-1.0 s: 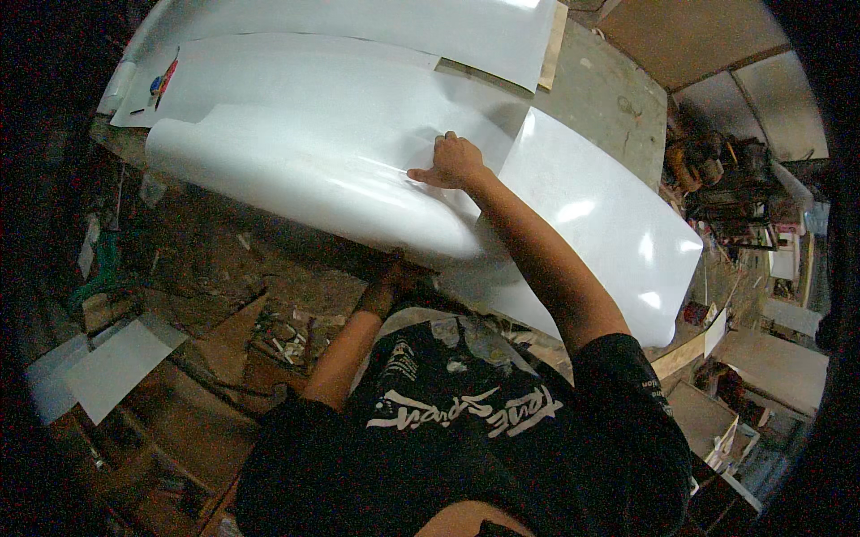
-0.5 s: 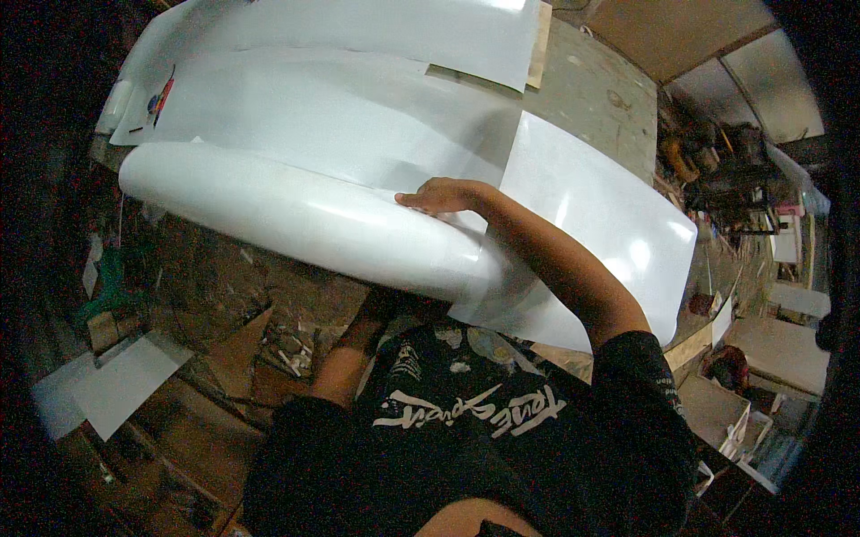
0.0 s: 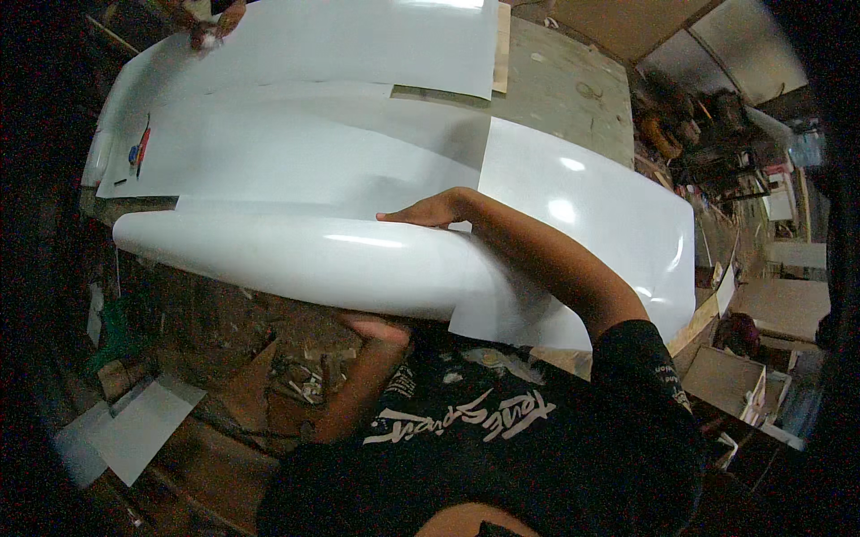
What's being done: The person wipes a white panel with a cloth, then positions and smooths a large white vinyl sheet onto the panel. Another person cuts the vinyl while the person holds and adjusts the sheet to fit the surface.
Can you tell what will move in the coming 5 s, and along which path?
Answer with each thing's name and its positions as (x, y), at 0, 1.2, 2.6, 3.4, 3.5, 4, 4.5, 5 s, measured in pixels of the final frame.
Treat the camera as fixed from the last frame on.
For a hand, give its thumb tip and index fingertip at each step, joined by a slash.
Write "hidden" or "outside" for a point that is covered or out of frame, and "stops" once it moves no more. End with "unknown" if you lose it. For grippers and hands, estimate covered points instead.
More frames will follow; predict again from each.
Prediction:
large curled white vinyl sheet: (417, 266) (483, 205) (446, 174) (496, 193) (491, 191) (487, 189) (485, 186) (504, 196)
left hand: (337, 280)/(353, 268) (458, 264)/(459, 197) (485, 267)/(483, 203) (519, 211)/(531, 174) (513, 200)/(519, 170) (490, 196)/(495, 164) (512, 171)/(505, 124) (532, 162)/(526, 126)
right hand: (377, 215)/(388, 228) (568, 169)/(574, 158) (532, 47)/(525, 38) (558, 274)/(558, 269) (538, 277)/(541, 271) (479, 294)/(502, 266) (493, 321)/(509, 271) (553, 311)/(555, 348)

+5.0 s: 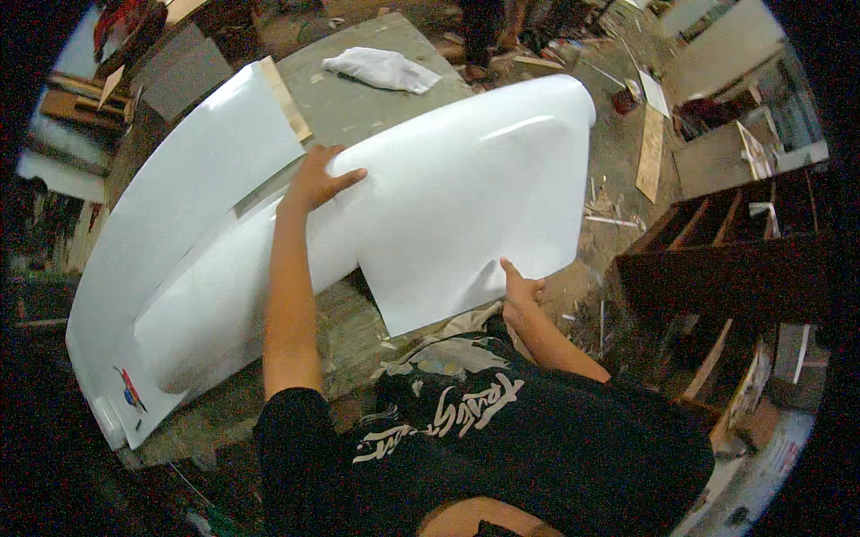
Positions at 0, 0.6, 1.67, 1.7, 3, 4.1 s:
large curled white vinyl sheet: (376, 215) (373, 213) (361, 225) (362, 226) (372, 223) (357, 233)
left hand: (364, 176)/(342, 149) (352, 251)/(339, 167) (352, 288)/(340, 242) (353, 286)/(341, 241) (354, 227)/(358, 224) (351, 310)/(317, 263)
right hand: (501, 258)/(536, 280) (527, 263)/(521, 264) (481, 244)/(513, 256) (479, 242)/(511, 256) (491, 227)/(471, 222) (480, 207)/(459, 200)

